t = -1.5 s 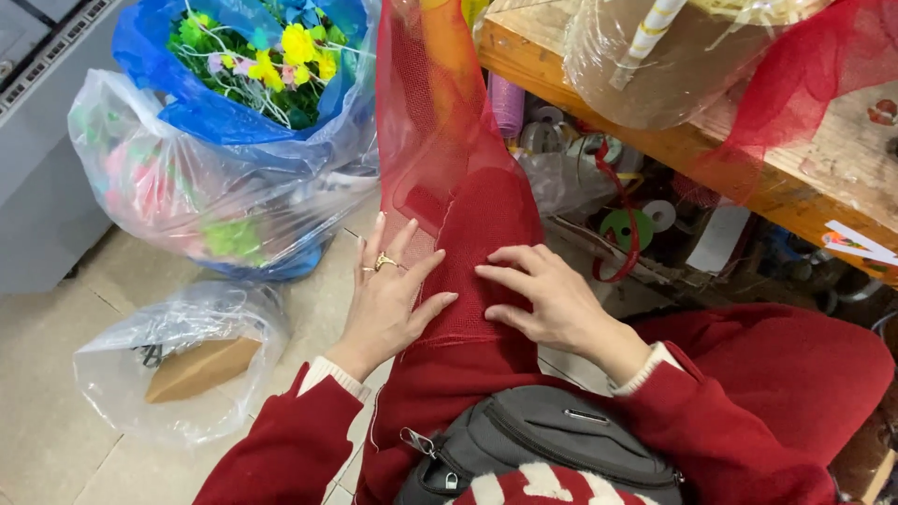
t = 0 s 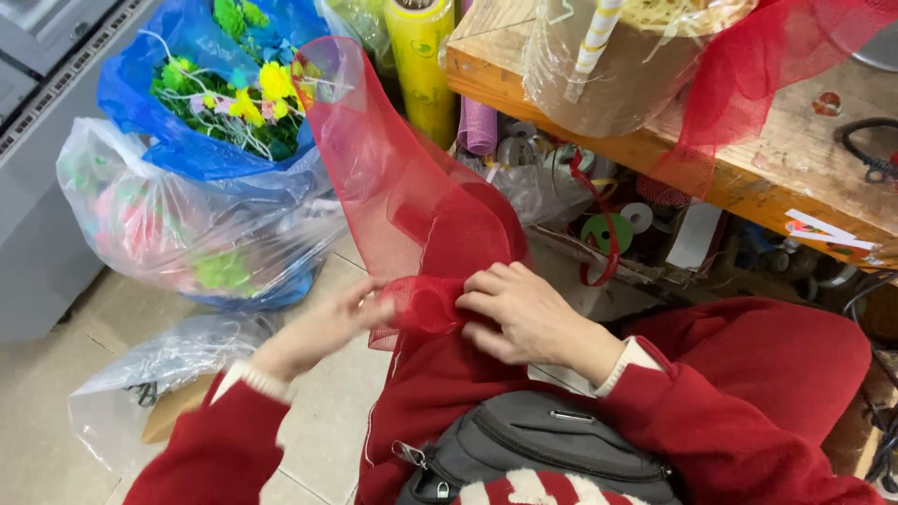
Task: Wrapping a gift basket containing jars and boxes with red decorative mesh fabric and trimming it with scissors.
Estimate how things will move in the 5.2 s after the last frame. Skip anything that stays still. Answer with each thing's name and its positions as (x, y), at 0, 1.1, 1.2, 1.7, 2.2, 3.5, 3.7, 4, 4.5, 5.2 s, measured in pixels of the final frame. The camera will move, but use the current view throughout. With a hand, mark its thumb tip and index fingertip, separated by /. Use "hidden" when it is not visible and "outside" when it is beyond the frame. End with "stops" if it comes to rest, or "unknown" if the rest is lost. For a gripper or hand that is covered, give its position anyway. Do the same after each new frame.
red mesh fabric: (414, 267) (681, 190) (684, 193) (721, 78) (680, 79) (719, 54) (706, 56) (697, 68) (694, 67) (726, 87)
gift basket with jars and boxes: (617, 56) (617, 56) (617, 56) outside outside stops
metal staple gun: hidden outside outside outside outside outside outside outside (754, 129) (749, 122)
left hand: (400, 305)/(407, 290) (774, 87)/(894, 95) (755, 80)/(816, 91) outside (677, 217)/(688, 196) (705, 105)/(717, 62) (696, 103)/(712, 61) (696, 107)/(710, 71) (687, 112)/(702, 81) outside
right hand: (464, 332)/(466, 311) (717, 239)/(705, 222) (726, 236)/(711, 219) (720, 89)/(707, 98) (702, 66)/(688, 66) outside outside outside (696, 145)/(696, 139) (683, 130)/(683, 117)

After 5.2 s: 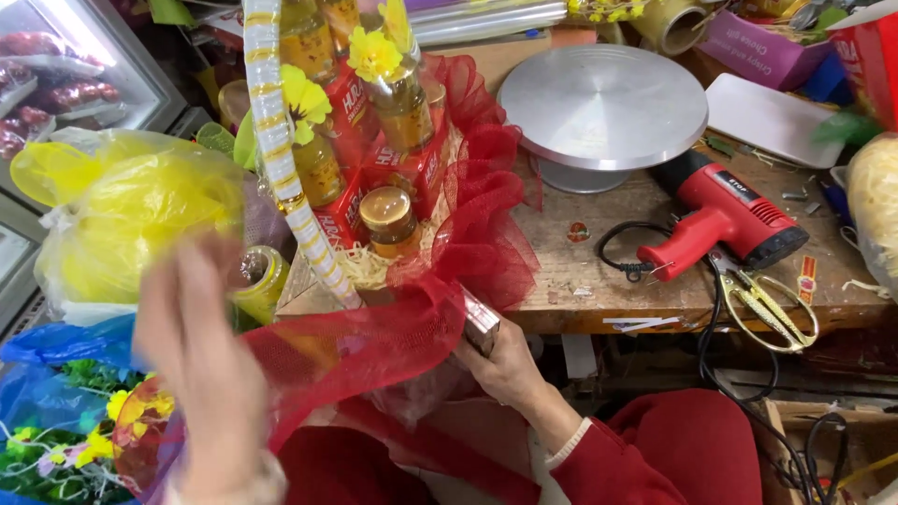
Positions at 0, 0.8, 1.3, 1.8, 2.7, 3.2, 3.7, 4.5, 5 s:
red mesh fabric: (421, 309) (421, 309) (421, 309) (421, 309) (270, 492) (255, 480) (253, 444) (342, 395) (387, 386)
gift basket with jars and boxes: (358, 161) (355, 157) (365, 201) stops
metal staple gun: (478, 320) (496, 304) (617, 119) (630, 117) stops
left hand: (224, 259)/(243, 237) (257, 166)/(315, 197) (276, 210)/(333, 225) (146, 339)/(204, 321) (181, 439)/(153, 415) outside (156, 497)/outside (275, 413)/(273, 392) (336, 416)/(344, 389)
right hand: (446, 335)/(447, 319) (466, 333)/(473, 326) (577, 137)/(624, 113) (542, 336)/(544, 335) outside outside (372, 470)/(387, 385) (357, 440)/(352, 364) (404, 496)/(413, 337)

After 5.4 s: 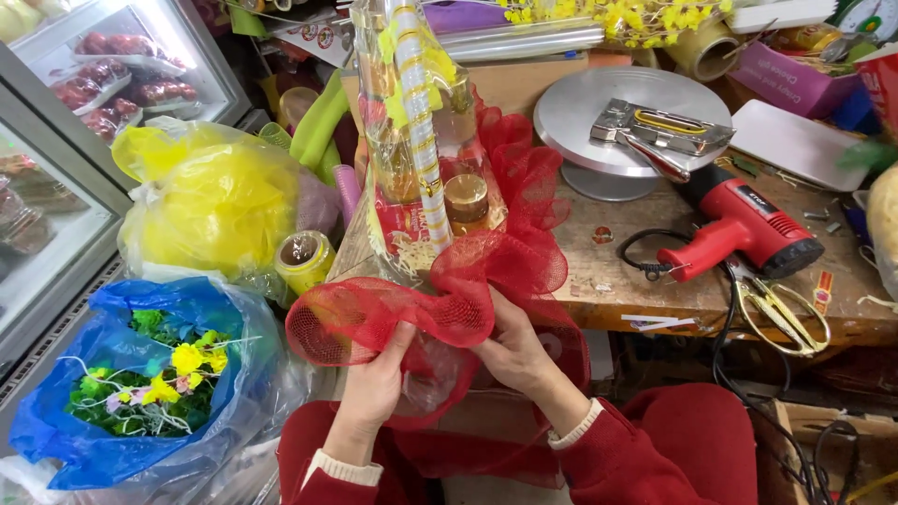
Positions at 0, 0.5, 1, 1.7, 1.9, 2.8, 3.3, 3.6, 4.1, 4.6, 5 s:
red mesh fabric: (449, 297) (452, 292) (455, 293) (472, 289) (475, 298) (468, 294) (460, 282) (451, 277) (453, 284) (443, 281) (487, 289)
metal staple gun: (659, 135) (659, 135) (659, 135) (645, 128) (658, 161) (505, 335) (479, 326) (467, 319) (576, 310) (577, 268) (577, 268)
left hand: (407, 320)/(408, 304) (414, 303)/(414, 295) (419, 300)/(418, 289) (426, 307)/(426, 295) (431, 300)/(432, 288) (429, 300)/(439, 294) (434, 285)/(433, 274) (425, 285)/(423, 272) (386, 306)/(381, 291) (379, 262)/(372, 252) (413, 291)/(407, 283)
right hand: (450, 324)/(444, 280) (467, 296)/(456, 272) (486, 332)/(482, 282) (630, 172)/(671, 136) (644, 213)/(658, 188) (485, 341)/(495, 354) (472, 356)/(480, 346) (456, 337)/(466, 325) (552, 322)/(565, 311) (542, 205)/(531, 209) (570, 187)/(567, 174)

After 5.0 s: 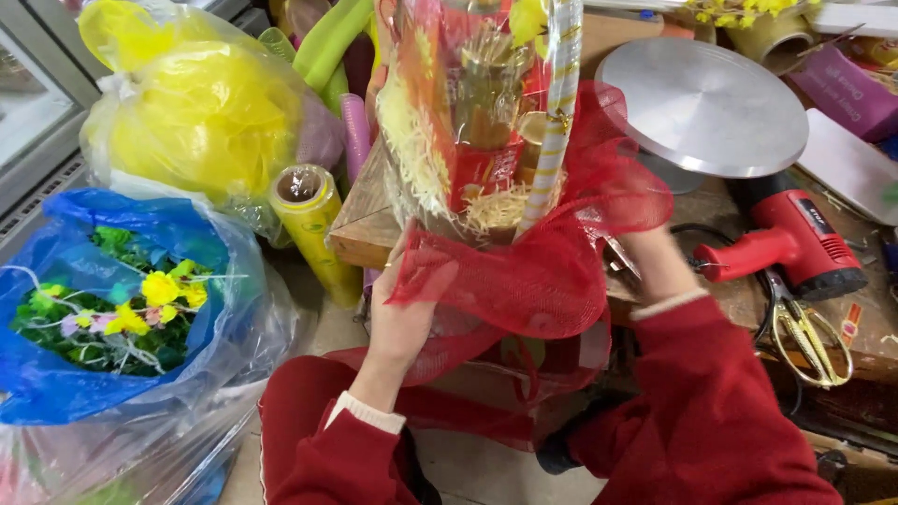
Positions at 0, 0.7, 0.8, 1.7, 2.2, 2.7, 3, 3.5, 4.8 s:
red mesh fabric: (526, 274) (510, 305) (512, 293) (536, 261) (533, 234) (541, 238) (544, 231) (543, 233) (546, 221)
metal staple gun: (613, 255) (613, 255) (613, 255) (613, 255) (613, 255) (613, 255) (620, 243) (619, 345) (495, 276)
left hand: (453, 268)/(446, 257) (426, 336)/(422, 324) (425, 333)/(427, 325) (495, 271)/(487, 279) (487, 272)/(479, 269) (497, 249)/(482, 252) (494, 244)/(475, 247) (492, 239)/(461, 229) (483, 227)/(463, 229)
right hand: (640, 174)/(639, 159) (513, 265)/(486, 275) (512, 248)/(493, 273) (576, 252)/(547, 215) (533, 263)/(516, 228) (599, 319)/(582, 282) (594, 282)/(617, 243) (657, 382)/(643, 329) (475, 310)/(499, 302)

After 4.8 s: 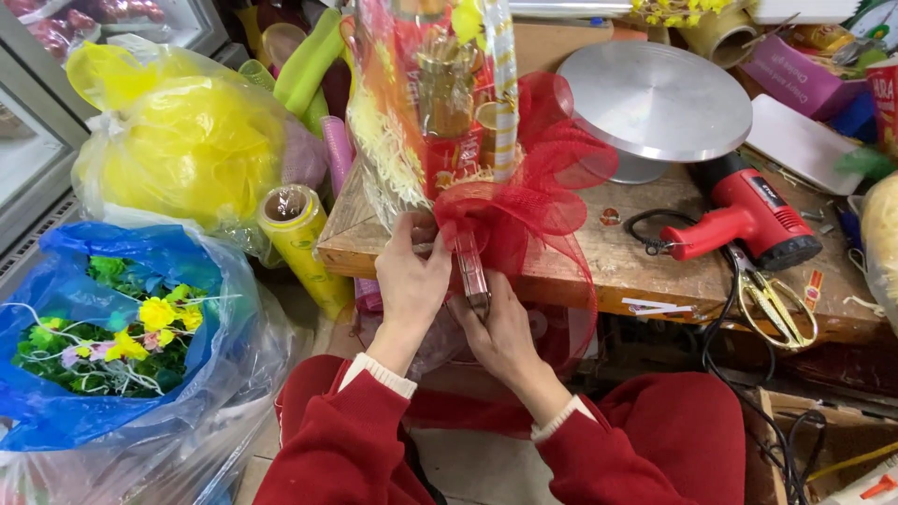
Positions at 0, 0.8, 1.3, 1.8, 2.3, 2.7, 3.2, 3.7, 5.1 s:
red mesh fabric: (512, 210) (509, 209) (510, 220) (503, 232) (482, 280) (483, 284) (471, 294) (468, 297) (474, 283)
gift basket with jars and boxes: (438, 119) (435, 115) (436, 105) (434, 114) (437, 182) stops
metal staple gun: (471, 267) (461, 261) (645, 215) (647, 224) stops
gold-handled scissors: (768, 300) (768, 300) (768, 300) (768, 300) (768, 300) (768, 300) (768, 300) (768, 300) (689, 393)
left hand: (453, 219)/(436, 223) (430, 214)/(414, 217) (401, 227)/(381, 213) (391, 191)/(373, 184) (375, 309)/(373, 299) (478, 367)/(463, 330) (478, 358)/(465, 345) (510, 366)/(486, 323) (483, 333)/(456, 308)
right hand: (455, 300)/(477, 291) (444, 288)/(464, 283) (597, 222)/(634, 209) (530, 209)/(545, 203) (537, 302)/(549, 293) (451, 362)/(449, 338) (552, 322)/(577, 289) (495, 365)/(491, 352) (693, 447)/(706, 396)

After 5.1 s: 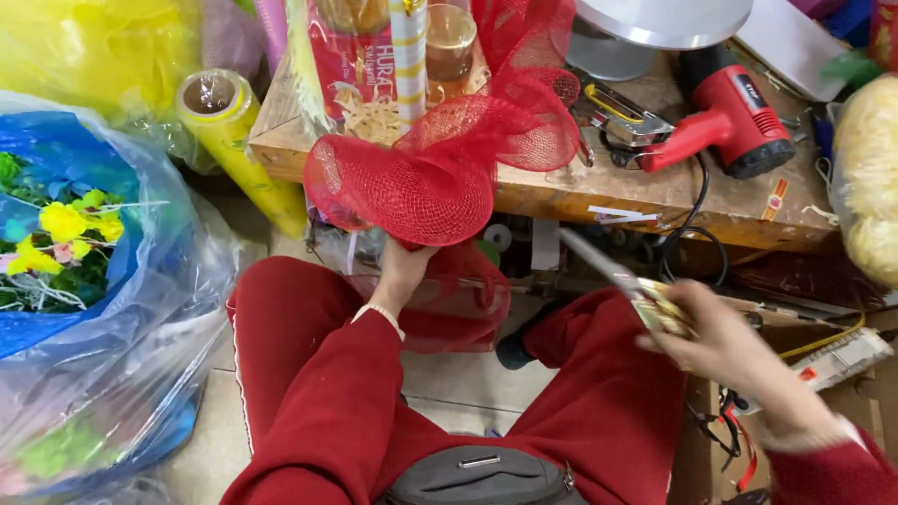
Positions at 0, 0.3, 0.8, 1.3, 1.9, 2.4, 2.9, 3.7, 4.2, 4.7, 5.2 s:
red mesh fabric: (435, 189) (432, 186) (445, 185) (448, 182) (454, 177) (461, 180) (464, 175) (445, 195) (406, 208) (441, 186) (506, 134)
gift basket with jars and boxes: (386, 70) (386, 70) (386, 70) (386, 70) (386, 70) (386, 70) (386, 70) (386, 70) (386, 70) outside outside
gold-handled scissors: (645, 297) (541, 266) (523, 252) (506, 257) (494, 267) (496, 271) (471, 274) (552, 308) (728, 201) stops
left hand: (444, 244)/(417, 218) (448, 243)/(424, 220) (445, 248)/(428, 228) (445, 265)/(432, 244) (445, 275)/(436, 250) (442, 284)/(437, 258) (443, 280)/(436, 252) (402, 288)/(400, 285) (293, 213)/(286, 178) (352, 197)/(323, 112) (314, 192)/(267, 102)
right hand: (642, 347)/(660, 301) (543, 319)/(561, 248) (530, 291)/(537, 232) (514, 295)/(519, 245) (499, 312)/(494, 234) (498, 309)/(501, 255) (477, 300)/(488, 269) (559, 333)/(566, 318) (718, 211)/(739, 204) (585, 75)/(565, 65) (588, 54)/(585, 44)

